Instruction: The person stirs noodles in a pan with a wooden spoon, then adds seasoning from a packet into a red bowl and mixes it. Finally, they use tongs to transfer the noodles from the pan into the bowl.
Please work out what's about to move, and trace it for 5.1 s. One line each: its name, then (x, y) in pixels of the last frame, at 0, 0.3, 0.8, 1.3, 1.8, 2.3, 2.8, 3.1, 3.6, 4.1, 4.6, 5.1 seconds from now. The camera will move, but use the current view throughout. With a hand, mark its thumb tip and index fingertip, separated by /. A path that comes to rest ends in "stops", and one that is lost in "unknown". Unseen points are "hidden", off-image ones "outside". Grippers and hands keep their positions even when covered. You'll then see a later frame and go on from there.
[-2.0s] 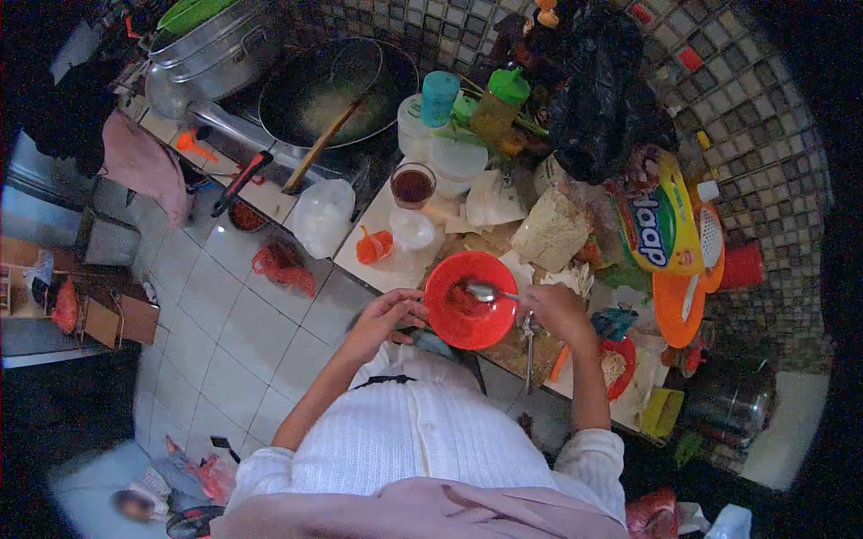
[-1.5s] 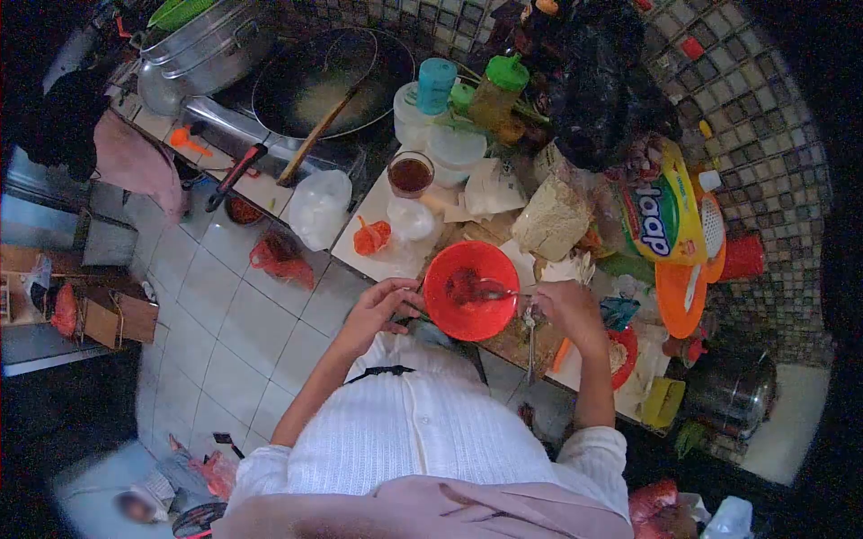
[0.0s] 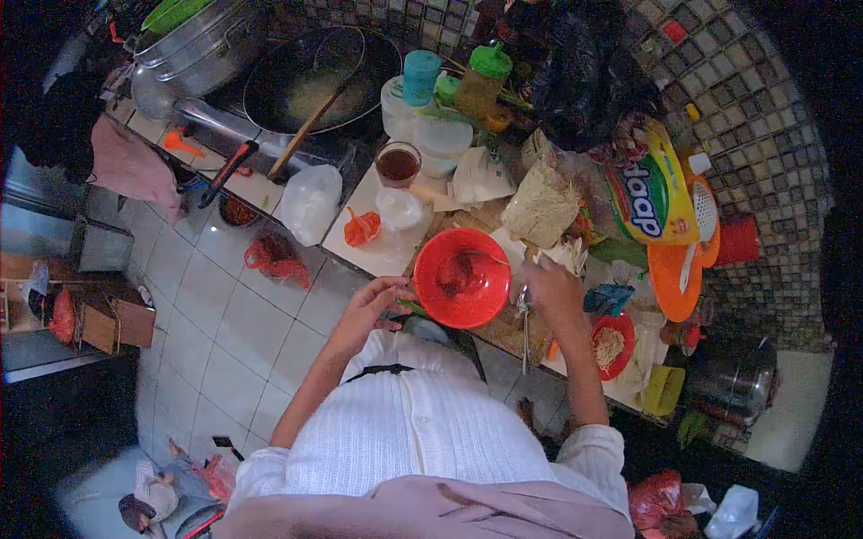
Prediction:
metal spoon: (491, 263) (489, 278) (488, 268) (480, 285) (494, 293) (487, 286) stops
wire strainer with wooden handle: (326, 104) (326, 104) (326, 104) (326, 104) (326, 104) (326, 104) (326, 104) (326, 104) (335, 96) (354, 61) (340, 93) (301, 108)
left hand: (396, 289)/(408, 283) (391, 290)/(404, 283) (389, 290)/(401, 284) (386, 288)/(398, 281) (389, 290)/(400, 283) (374, 304)/(379, 288) (257, 276)/(252, 256) (180, 191)/(176, 179) (204, 173)/(214, 179) (215, 179)/(222, 192) stops
right hand: (533, 280)/(532, 277) (530, 289)/(530, 286) (528, 284)/(526, 282) (511, 301)/(517, 300) (522, 301)/(527, 303) (522, 302)/(529, 307) (529, 271)/(544, 264) (313, 216)/(327, 204) (308, 167)/(320, 163) (331, 156)/(342, 141) (315, 169)/(330, 164) (296, 157)/(301, 160)

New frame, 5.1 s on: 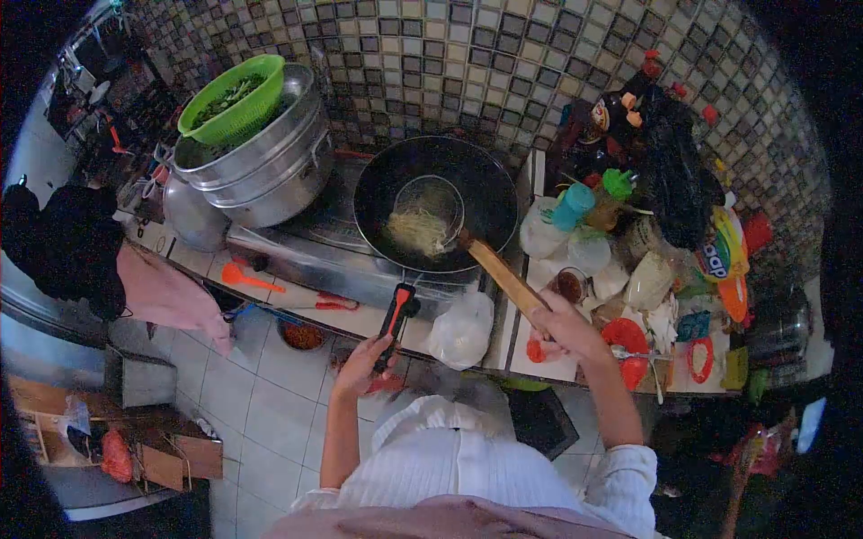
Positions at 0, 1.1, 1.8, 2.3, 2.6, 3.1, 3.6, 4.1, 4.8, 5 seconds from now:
wire strainer with wooden handle: (476, 249) (470, 224) (479, 227) (483, 212) (500, 192) (476, 212) (491, 192) (492, 202) (463, 209) (461, 218)
right hand: (533, 311)/(531, 311) (516, 337)/(521, 323) (511, 334)/(516, 319) (521, 319)/(528, 305) (526, 304)/(533, 281) (490, 315)/(499, 299) (518, 322)/(527, 298) (504, 294)/(515, 282) (504, 295)/(508, 271) (525, 310)/(525, 288)

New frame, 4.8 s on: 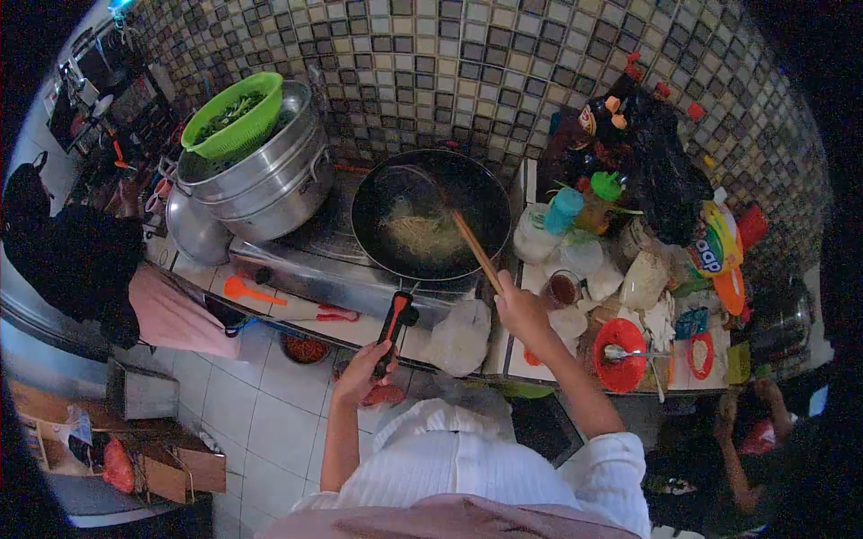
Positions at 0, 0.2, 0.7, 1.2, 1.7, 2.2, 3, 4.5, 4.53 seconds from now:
wire strainer with wooden handle: (457, 218) (455, 226) (481, 211) (493, 198) (502, 218) (488, 249) (489, 221) (483, 237) (487, 240)
left hand: (387, 342)/(395, 353) (386, 341)/(394, 353) (386, 342)/(395, 353) (387, 341)/(396, 352) (387, 341)/(395, 352) (387, 341)/(397, 353) (410, 366)/(417, 375) (468, 404)/(464, 411) (470, 405)/(467, 412)
right hand: (499, 299)/(502, 276) (519, 313)/(519, 291) (552, 314)/(553, 291) (532, 286)/(532, 261) (543, 298)/(545, 285) (541, 313)/(542, 296) (526, 334)/(529, 309) (480, 316)/(497, 297) (480, 315)/(498, 295)

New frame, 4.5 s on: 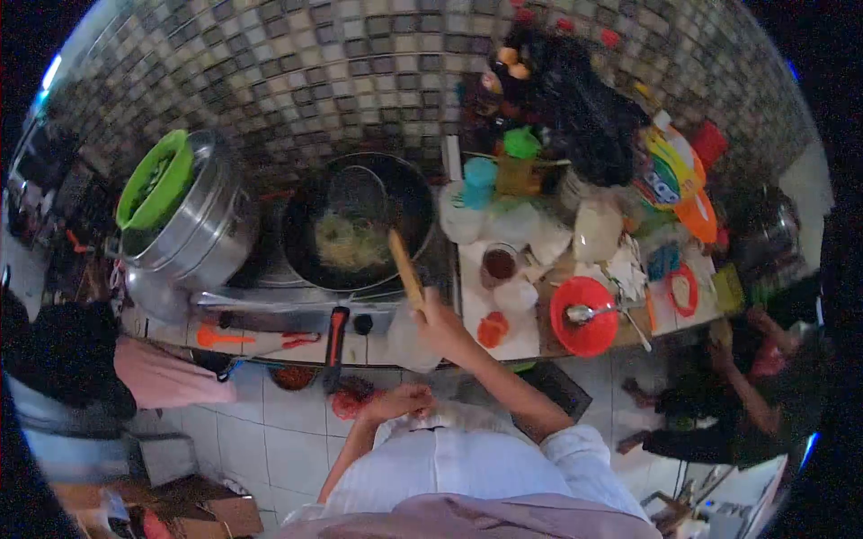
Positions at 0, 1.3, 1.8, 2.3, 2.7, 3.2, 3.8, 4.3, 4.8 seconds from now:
metal spoon: (596, 311) (612, 294) (605, 299) (598, 296) (604, 306) (595, 307) (586, 301) (602, 292) (609, 303)
wire strainer with wooden handle: (395, 239) (380, 255) stops
left hand: (430, 403)/(430, 409) (580, 344)/(556, 323) (580, 341)/(556, 321) (580, 341)/(553, 321) (582, 340)/(555, 321) (579, 341)/(556, 322) (579, 341)/(557, 323) (584, 345)/(558, 321) (581, 350)/(556, 323)
right hand: (413, 312)/(428, 288) (641, 309)/(635, 295) (633, 305)/(626, 294) (628, 302)/(621, 295) (639, 307)/(629, 300) (620, 305)/(613, 299) (618, 298)/(612, 292) (635, 292)/(627, 286) (639, 300)/(629, 295)

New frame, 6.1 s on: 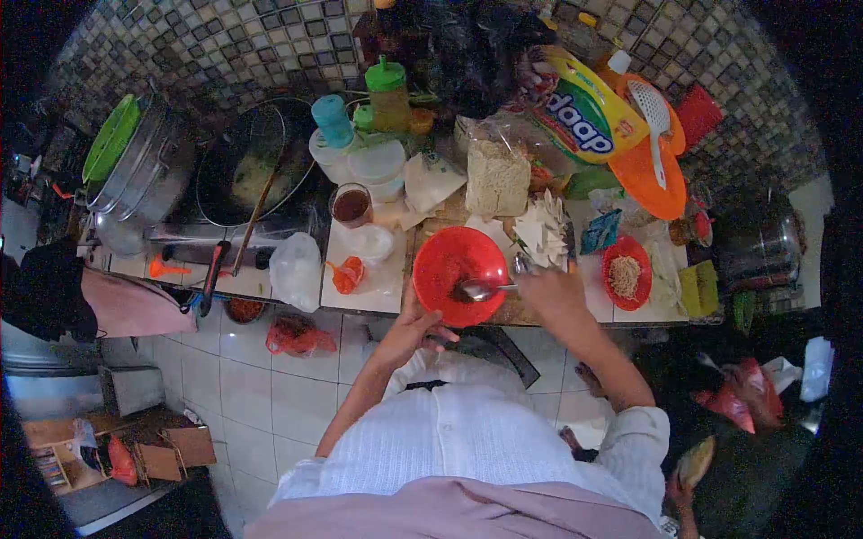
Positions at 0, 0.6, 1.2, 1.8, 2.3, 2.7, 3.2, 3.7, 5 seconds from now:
metal spoon: (491, 288) (486, 273) (483, 279) (476, 279) stops
metal tongs with red handles: hidden hidden hidden (198, 273) (198, 273) (198, 272) (148, 288) (120, 260) (165, 218)
left hand: (440, 314)/(420, 275) (435, 312)/(418, 278) (413, 324)/(407, 305) (256, 336)/(263, 336) (230, 283)/(226, 275) (231, 284)/(227, 274) (158, 304)/(160, 300) (160, 327)/(154, 315) (206, 251)/(212, 251)
right hand: (530, 294)/(525, 284) (514, 290)/(517, 284) (511, 293)/(517, 281) (343, 329)/(336, 302) (230, 297)/(227, 272) (201, 302)/(200, 279) (170, 331)/(164, 314) (137, 299)/(148, 296) (225, 284)/(240, 264)

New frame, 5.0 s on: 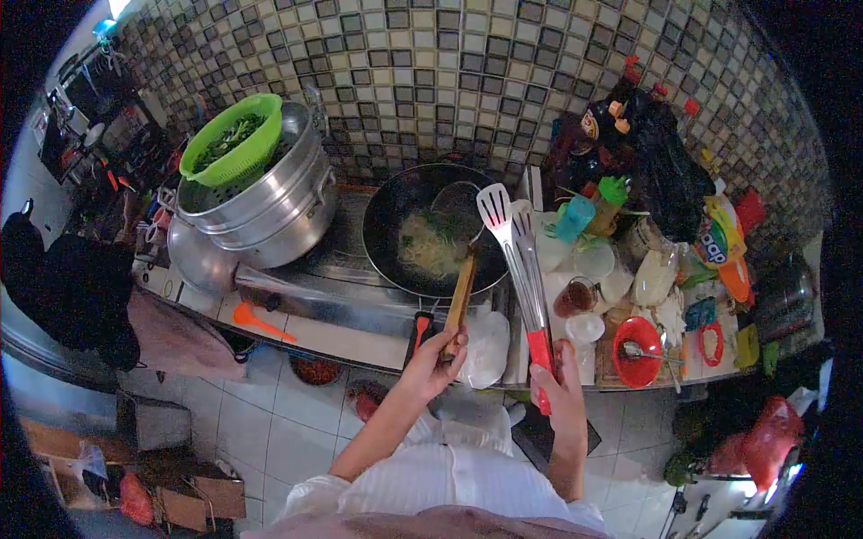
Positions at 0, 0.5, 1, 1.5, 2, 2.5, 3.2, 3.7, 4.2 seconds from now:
wire strainer with wooden handle: (468, 263) (465, 264) (460, 265) (457, 263) (464, 260) (429, 247) (383, 241) (365, 238) (366, 241)
metal tongs with red handles: (526, 294) (529, 297) (531, 298) (534, 297) (542, 282) (530, 274) (464, 270) (425, 262) (425, 272)
left hand: (452, 327)/(462, 328) (435, 326)/(459, 317) (430, 326)/(441, 320) (428, 330)/(441, 325) (435, 338)/(449, 334) (396, 337)/(400, 328) (359, 328)/(360, 323) (345, 328)/(348, 323) (348, 331)/(351, 324)
right hand: (538, 367)/(545, 347) (535, 366)/(544, 346) (538, 367)/(547, 350) (538, 365)/(548, 346) (545, 353)/(550, 338) (547, 328)/(560, 313) (485, 294)/(504, 312) (443, 284)/(462, 284) (452, 294)/(460, 308)

